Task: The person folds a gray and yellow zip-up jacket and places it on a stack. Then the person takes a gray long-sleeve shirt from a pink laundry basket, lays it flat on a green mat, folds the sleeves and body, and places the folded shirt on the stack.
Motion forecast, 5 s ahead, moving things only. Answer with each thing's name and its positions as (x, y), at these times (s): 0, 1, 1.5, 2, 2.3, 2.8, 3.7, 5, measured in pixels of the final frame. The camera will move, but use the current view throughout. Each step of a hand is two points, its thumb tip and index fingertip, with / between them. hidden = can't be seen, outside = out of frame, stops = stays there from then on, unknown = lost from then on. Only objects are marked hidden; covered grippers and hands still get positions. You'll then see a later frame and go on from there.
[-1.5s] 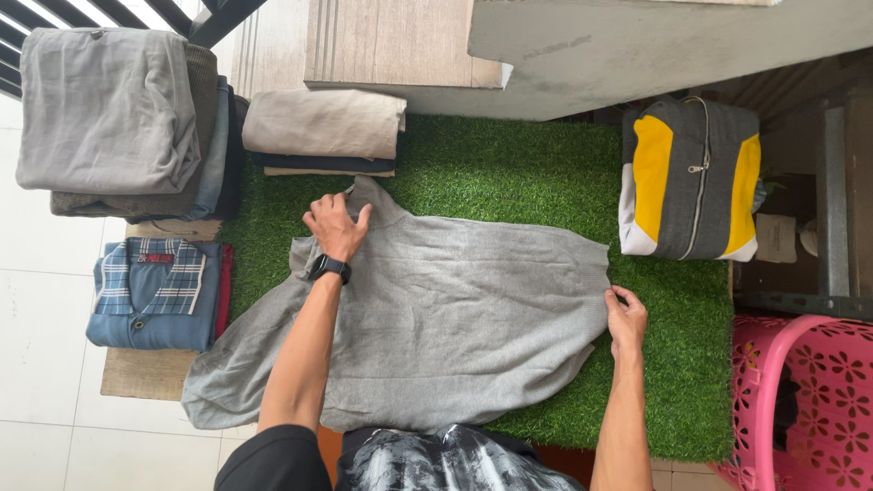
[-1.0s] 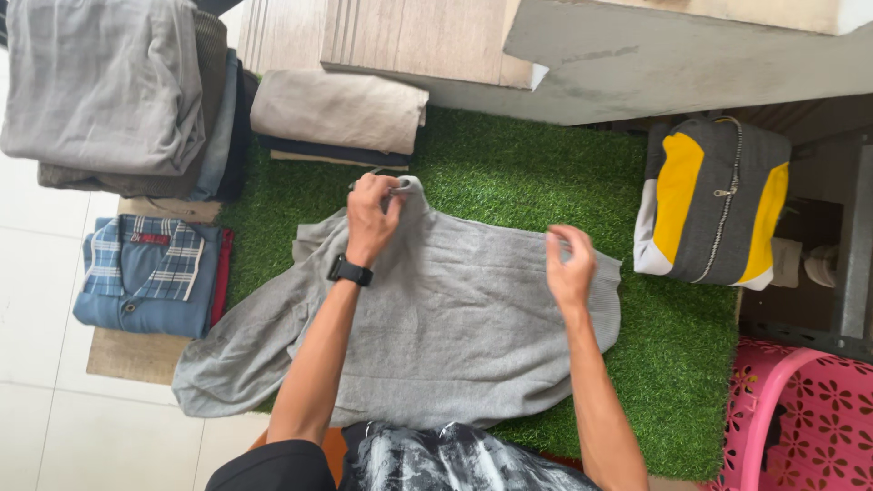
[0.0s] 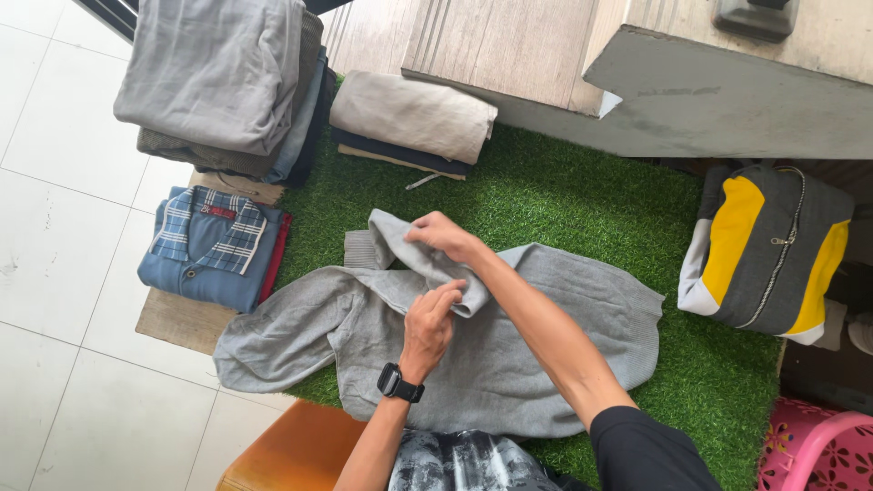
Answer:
gray hooded long-sleeve shirt: (471, 334) (463, 307) (470, 312) (476, 315) (475, 317) (473, 309) (473, 307) (480, 292)
left hand: (446, 307)/(457, 295) (433, 182)/(421, 169) (420, 192)/(413, 194) (499, 121)/(489, 106) (516, 113)/(508, 103) (492, 96)/(472, 81) (398, 186)/(392, 182) (371, 272)/(349, 257)
right hand: (404, 237)/(404, 232) (544, 61)/(551, 37) (541, 64)/(547, 63) (550, 86)/(573, 83) (553, 97)/(557, 90) (554, 131)/(568, 105) (653, 291)/(663, 290) (614, 336)/(654, 337)

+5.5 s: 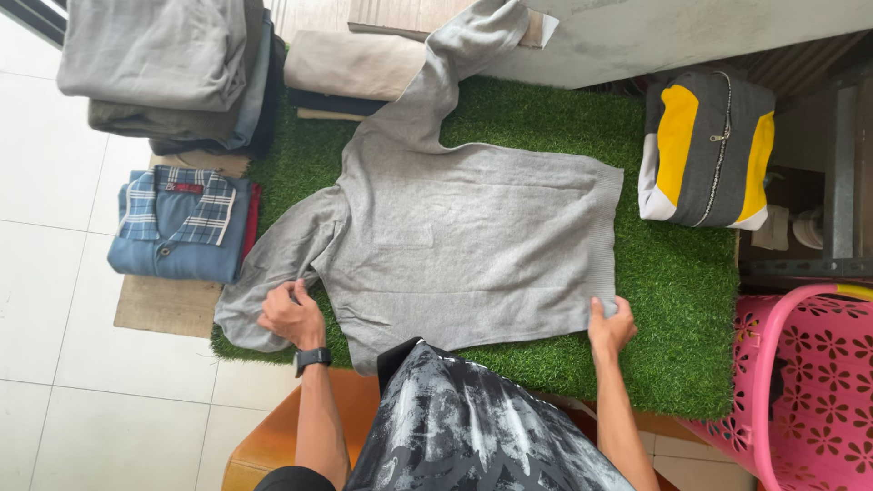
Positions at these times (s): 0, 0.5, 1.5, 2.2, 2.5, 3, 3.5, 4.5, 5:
gray hooded long-sleeve shirt: (443, 245) (441, 250) (443, 253) (452, 245) (457, 251) (453, 251) (449, 254) (457, 267) (456, 260)
left hand: (300, 279)/(294, 287) (280, 257)/(256, 241) (342, 297)/(326, 298) (369, 333)/(355, 339) (363, 344)/(359, 346) (364, 360)/(362, 362) (380, 373)/(374, 366) (363, 376)/(363, 366) (358, 352)/(356, 346)
right hand: (596, 301)/(608, 298) (597, 312)/(615, 311) (599, 312)/(606, 315) (586, 326)/(586, 329) (594, 336)/(594, 335) (613, 333)/(608, 334) (605, 335)/(601, 341) (619, 340)/(618, 345) (627, 319)/(622, 320)

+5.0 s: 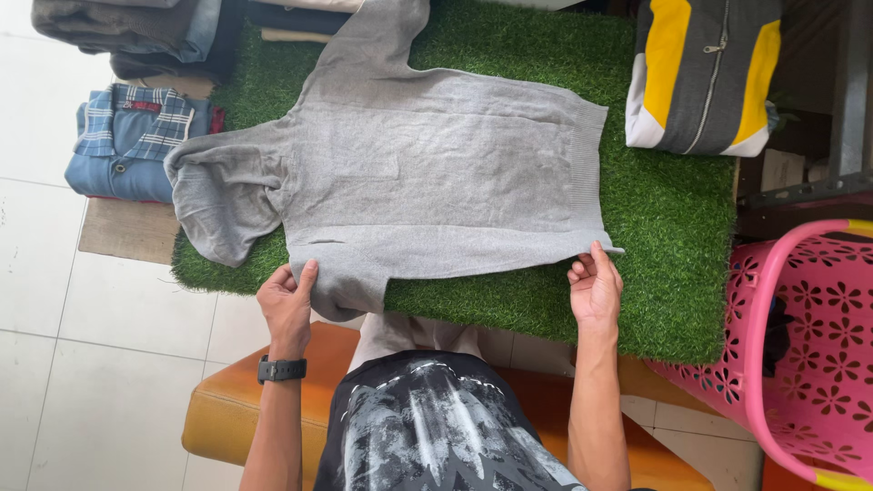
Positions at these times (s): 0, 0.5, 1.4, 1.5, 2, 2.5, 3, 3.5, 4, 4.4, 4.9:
gray hooded long-sleeve shirt: (416, 175) (420, 165) (419, 161) (418, 160) (421, 158) (418, 159) (398, 152) (391, 158) (359, 166) (356, 163) (349, 146)
left hand: (310, 265)/(311, 262) (313, 229)/(314, 230) (321, 181)/(321, 186) (323, 181)/(322, 184) (338, 222)/(324, 216) (329, 244)/(324, 247) (318, 200)/(310, 202) (326, 148)/(335, 152) (306, 250)/(296, 219) (340, 222)/(370, 210) (371, 171)/(378, 161)
right hand: (597, 245)/(593, 248) (601, 230)/(599, 240) (587, 207)/(583, 216) (582, 208)/(579, 215) (567, 219)/(569, 212) (509, 236)/(548, 210) (450, 226)/(451, 215) (374, 230)/(367, 221) (390, 189)/(400, 155) (387, 177)/(396, 154) (445, 152)/(396, 174)

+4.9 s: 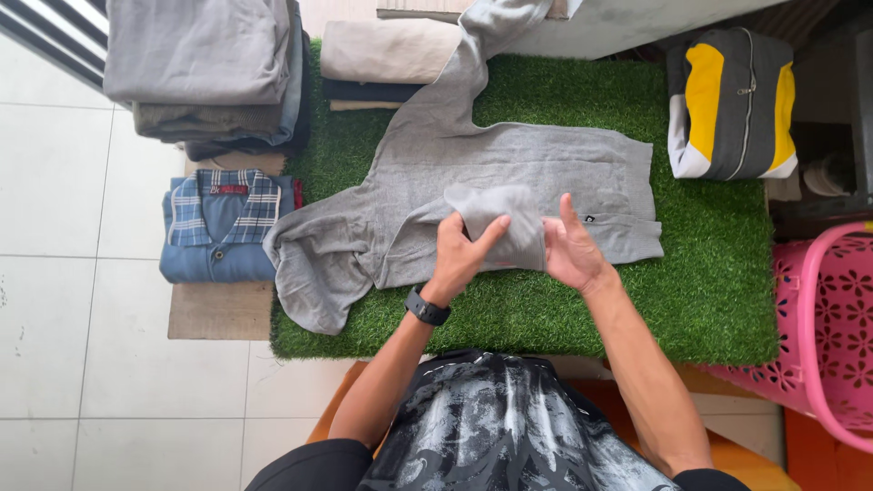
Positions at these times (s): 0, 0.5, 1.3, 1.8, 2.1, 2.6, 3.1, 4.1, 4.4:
left hand: (506, 221)/(502, 210) (469, 189)/(476, 164) (460, 264)/(457, 227) (459, 254)/(454, 225) (451, 249)/(441, 229) (416, 233)/(394, 238) (414, 246)/(400, 238) (451, 204)/(446, 204) (442, 208)/(436, 188)
right hand: (568, 197)/(507, 217) (531, 131)/(517, 119) (654, 132)/(626, 133) (689, 186)/(668, 171) (693, 197)/(672, 183) (656, 212)/(646, 204) (665, 211)/(661, 199) (672, 222)/(675, 215) (670, 234)/(682, 226)

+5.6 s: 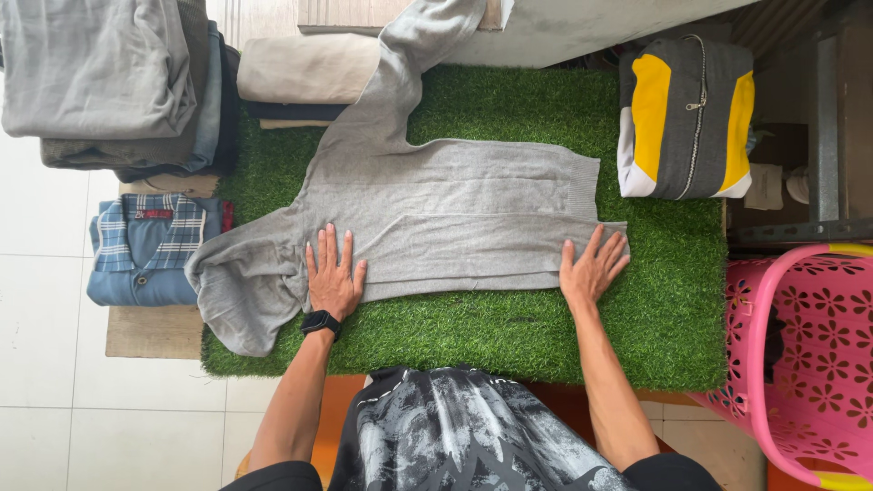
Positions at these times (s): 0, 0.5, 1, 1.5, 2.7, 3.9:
gray hooded long-sleeve shirt: (423, 221) (423, 221) (423, 220) (415, 219) (376, 234) (425, 228)
left hand: (362, 262)/(347, 232) (363, 261)/(349, 231) (360, 259)/(348, 229) (341, 255)/(333, 239) (197, 301)/(169, 286) (362, 153)/(337, 127)
right hand: (567, 241)/(605, 222) (533, 246)/(558, 220) (548, 247)/(576, 225) (554, 249)/(585, 232) (330, 270)/(329, 249) (539, 183)/(564, 150)

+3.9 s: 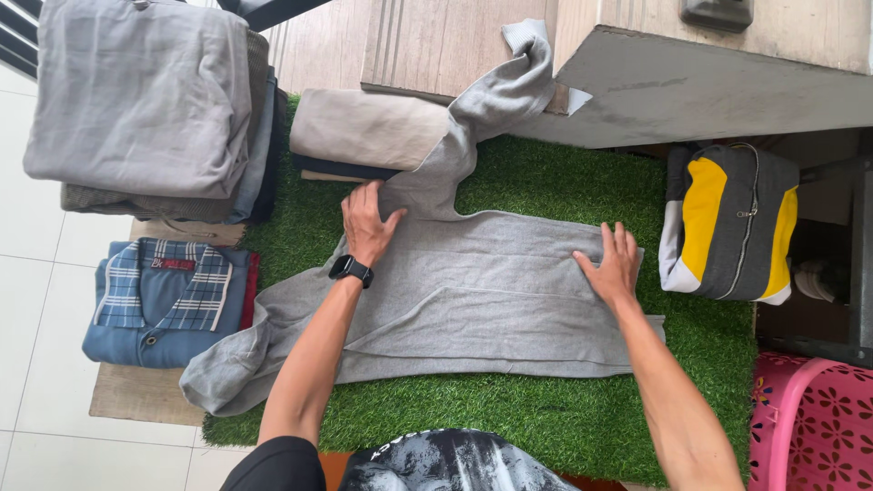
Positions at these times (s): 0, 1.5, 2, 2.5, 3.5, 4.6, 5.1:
gray hooded long-sleeve shirt: (457, 293) (459, 295) (457, 306) stops
left hand: (401, 211)/(379, 183) (369, 240)/(368, 233) (364, 285)/(346, 278) (370, 298)/(353, 288) (379, 288)/(369, 279) (393, 290)/(377, 279) (381, 269)/(366, 259)
right hand: (575, 254)/(604, 224) (619, 268)/(619, 257) (610, 300)/(610, 291) (604, 310)/(605, 300) (573, 261)/(577, 255) (587, 266)/(616, 245) (485, 225)/(491, 209)

